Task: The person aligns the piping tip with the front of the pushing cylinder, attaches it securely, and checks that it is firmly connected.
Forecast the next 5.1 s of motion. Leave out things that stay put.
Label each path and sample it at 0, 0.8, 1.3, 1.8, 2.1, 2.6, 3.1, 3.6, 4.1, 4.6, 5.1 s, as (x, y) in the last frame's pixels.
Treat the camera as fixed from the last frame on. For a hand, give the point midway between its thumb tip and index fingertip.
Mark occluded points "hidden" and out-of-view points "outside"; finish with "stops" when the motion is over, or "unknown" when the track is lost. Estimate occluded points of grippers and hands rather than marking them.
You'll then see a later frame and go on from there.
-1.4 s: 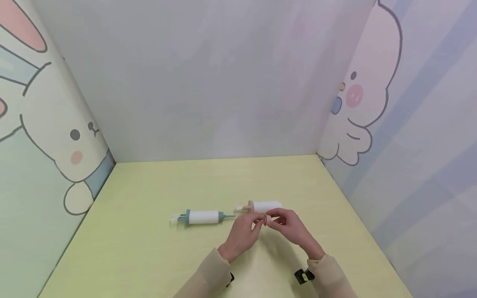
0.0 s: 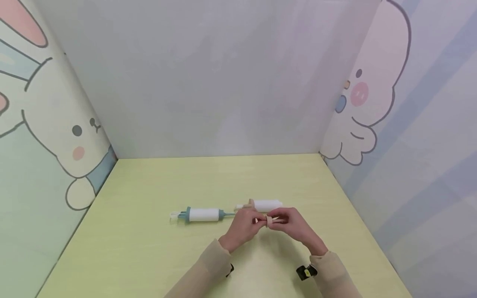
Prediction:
white piping cylinder with peach plunger: (261, 204) (263, 206) (263, 206) (262, 205) (261, 202) (252, 200) (248, 204) (248, 211) (249, 213) stops
peach piping tip: (272, 222) (278, 222) (281, 222) (282, 221) (283, 221) (282, 220) (280, 216) (280, 213) (278, 215) stops
left hand: (269, 225) (265, 208) (263, 209) (263, 208) (262, 204) (253, 203) (249, 206) (249, 213) (251, 217) (252, 220) (252, 220)
right hand: (268, 223) (275, 224) (278, 224) (280, 223) (280, 223) (280, 222) (279, 217) (278, 215) (275, 216) (275, 220) (274, 220)

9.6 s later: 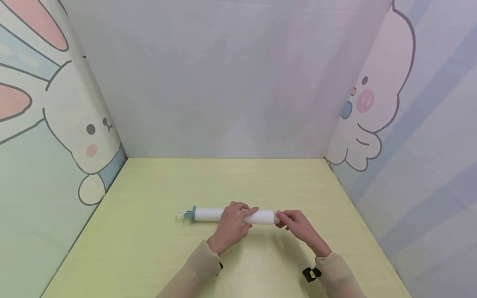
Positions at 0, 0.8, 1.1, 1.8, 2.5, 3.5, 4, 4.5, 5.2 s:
white piping cylinder with peach plunger: (252, 217) (252, 217) (253, 218) (254, 219) (253, 218) (253, 217) (256, 217) (258, 215) (267, 215)
peach piping tip: (279, 219) (280, 219) (281, 220) (282, 220) (281, 219) (281, 218) (283, 217) (285, 215) (293, 215)
left hand: (255, 220) (255, 220) (256, 221) (257, 222) (256, 221) (256, 221) (259, 220) (260, 217) (268, 216)
right hand: (277, 220) (276, 222) (277, 223) (277, 220) (279, 219) (277, 221) (279, 220) (281, 217) (289, 215)

